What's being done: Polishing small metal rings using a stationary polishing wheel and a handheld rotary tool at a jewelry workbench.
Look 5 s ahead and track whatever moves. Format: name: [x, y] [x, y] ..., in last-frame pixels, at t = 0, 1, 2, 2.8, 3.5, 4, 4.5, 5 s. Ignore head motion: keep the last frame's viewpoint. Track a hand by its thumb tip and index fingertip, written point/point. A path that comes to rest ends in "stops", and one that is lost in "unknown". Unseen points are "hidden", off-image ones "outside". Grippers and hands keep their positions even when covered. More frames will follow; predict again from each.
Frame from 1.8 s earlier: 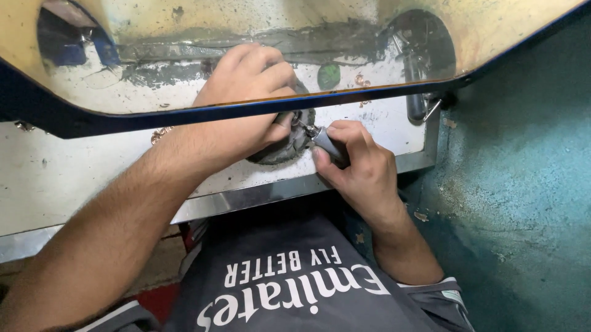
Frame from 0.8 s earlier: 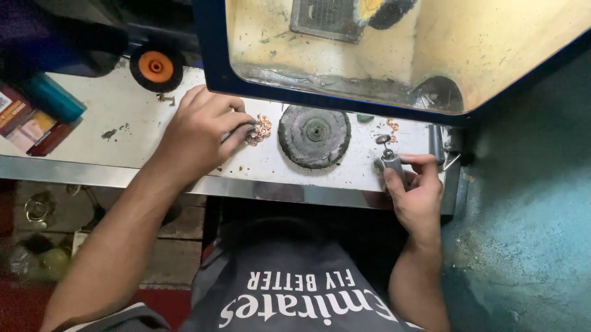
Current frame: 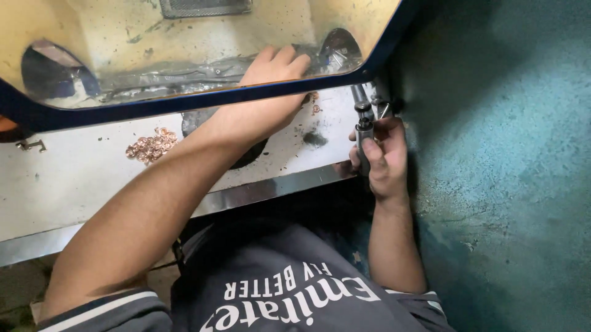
gray handheld rotary tool: [365, 140] [312, 124] [322, 124] [321, 124] [319, 126] [297, 118] [290, 115] [295, 119]
left hand: [281, 78]/[295, 83] [275, 95]/[271, 93] [246, 135]/[236, 109] [248, 121]/[246, 116] [237, 123]/[235, 120] [235, 111]/[227, 124] [241, 124]/[231, 118] [240, 116]/[231, 117]
right hand: [367, 139]/[376, 126] [302, 127]/[319, 111] [312, 127]/[329, 112] [311, 125]/[328, 111] [309, 129]/[326, 113] [274, 127]/[307, 106] [264, 125]/[290, 93] [277, 123]/[301, 99]

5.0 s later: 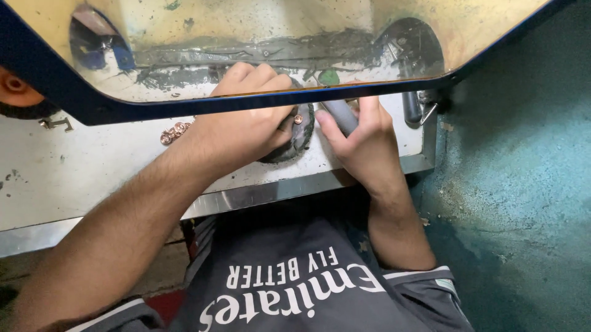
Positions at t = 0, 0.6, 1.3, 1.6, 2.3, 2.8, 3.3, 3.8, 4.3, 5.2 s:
gray handheld rotary tool: [342, 113] [334, 138] [332, 140] [331, 138] [336, 142] [330, 142] [330, 140] [335, 141] stops
left hand: [288, 107]/[280, 109] [289, 110]/[285, 109] [287, 107]/[289, 100] [288, 111]/[290, 100] [288, 108]/[288, 102] [286, 109]/[286, 103] [287, 115]/[287, 103] [288, 109]/[286, 102] [287, 113]/[286, 99] [290, 108]/[282, 107]
right hand: [322, 116]/[351, 92] [321, 145]/[331, 125] [321, 147]/[329, 125] [320, 145]/[330, 122] [324, 148]/[334, 124] [322, 150]/[330, 128] [319, 146]/[328, 124] [323, 147]/[333, 126] [325, 147]/[335, 125] [326, 149]/[331, 127]

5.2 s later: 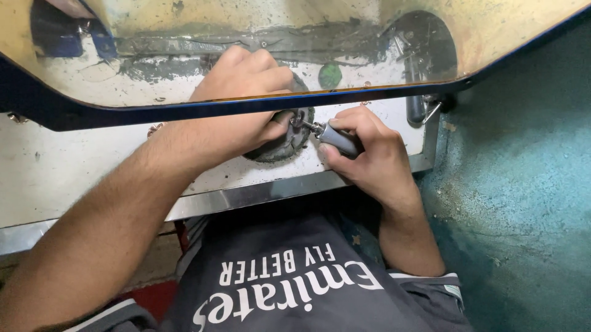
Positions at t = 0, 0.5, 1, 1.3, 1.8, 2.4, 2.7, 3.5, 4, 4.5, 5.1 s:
gray handheld rotary tool: [338, 139] [351, 124] [341, 129] [339, 127] [337, 125] [352, 119] [336, 124] [341, 120] [368, 120] [372, 118] [376, 125]
left hand: [289, 104]/[281, 103] [288, 106]/[285, 104] [291, 105]/[287, 114] [288, 111]/[289, 110] [291, 111]/[286, 108] [281, 107]/[278, 105] [284, 111]/[280, 99] [284, 105]/[283, 104] [271, 94]/[283, 95] [288, 94]/[272, 103] [174, 128]/[177, 116]
right hand: [326, 148]/[333, 126] [328, 129]/[357, 112] [327, 132]/[334, 118] [327, 131]/[333, 116] [322, 128]/[332, 115] [334, 129]/[361, 108] [319, 133]/[339, 113] [324, 123]/[347, 110] [350, 110]/[375, 110] [352, 108]/[375, 106] [352, 121]/[378, 111]

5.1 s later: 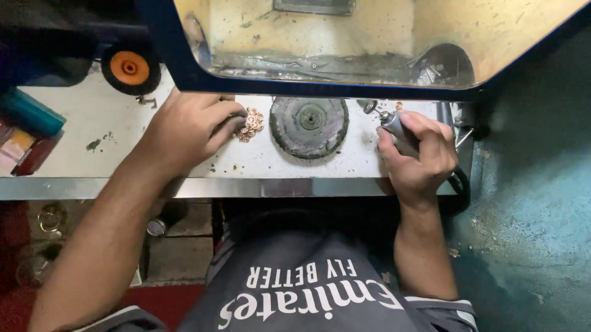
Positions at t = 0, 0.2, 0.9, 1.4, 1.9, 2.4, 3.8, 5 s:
gray handheld rotary tool: [399, 131] [428, 150] [444, 158] [429, 156] [394, 129] [390, 128] [368, 146] [354, 144]
left hand: [234, 121]/[238, 112] [213, 126]/[223, 102] [391, 95]/[389, 110] [333, 117]/[330, 114] [360, 93]/[350, 90] [360, 90]/[348, 93] [323, 112]/[320, 111] [318, 110]/[317, 107]
right hand: [378, 125]/[402, 119] [412, 146]/[438, 132] [462, 146]/[454, 144] [432, 150]/[437, 141] [385, 133]/[403, 113] [382, 132]/[396, 112] [358, 148]/[372, 130] [345, 150]/[354, 128]

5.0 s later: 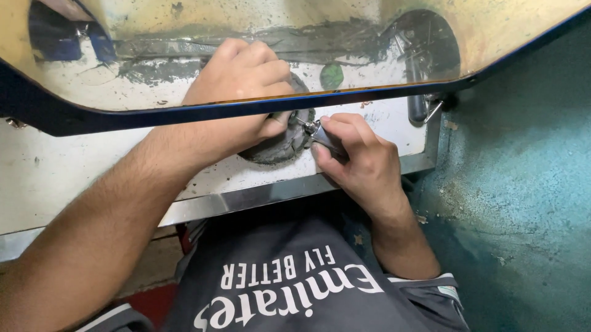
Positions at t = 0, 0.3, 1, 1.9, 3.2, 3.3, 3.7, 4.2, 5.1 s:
right hand: [316, 145]/[326, 121] [317, 147]/[323, 122] [319, 146]/[326, 122] [315, 151]/[318, 126] [313, 152]/[321, 129] [313, 152]/[321, 130] [317, 154]/[326, 133] [319, 151]/[328, 129] [315, 149]/[325, 125]

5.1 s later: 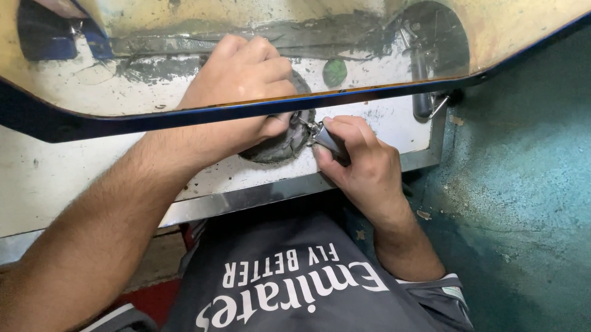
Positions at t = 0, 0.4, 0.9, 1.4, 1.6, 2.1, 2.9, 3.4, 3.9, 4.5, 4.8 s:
gray handheld rotary tool: [331, 141] [344, 138] [336, 141] [334, 141] [331, 141] [331, 138] [335, 140] [342, 137] [332, 139] [397, 133] [391, 131]
small copper-colored ring: [295, 117] [295, 116] [296, 117] [294, 118] [294, 118] [293, 117] [291, 118] [294, 115] [294, 118] [280, 105] [273, 97]
left hand: [283, 108]/[275, 105] [283, 113]/[279, 102] [287, 113]/[286, 100] [285, 109]/[284, 101] [283, 115]/[279, 106] [279, 110]/[277, 105] [285, 114]/[284, 104] [283, 117]/[282, 103] [281, 112]/[279, 101] [271, 98]/[276, 98] [249, 102]/[262, 85]
right hand: [319, 147]/[330, 122] [332, 142]/[345, 119] [324, 147]/[331, 120] [320, 147]/[328, 121] [319, 146]/[327, 120] [320, 143]/[328, 120] [324, 146]/[331, 120] [332, 142]/[345, 117] [322, 146]/[327, 120] [382, 136]/[402, 117] [380, 132]/[397, 114]

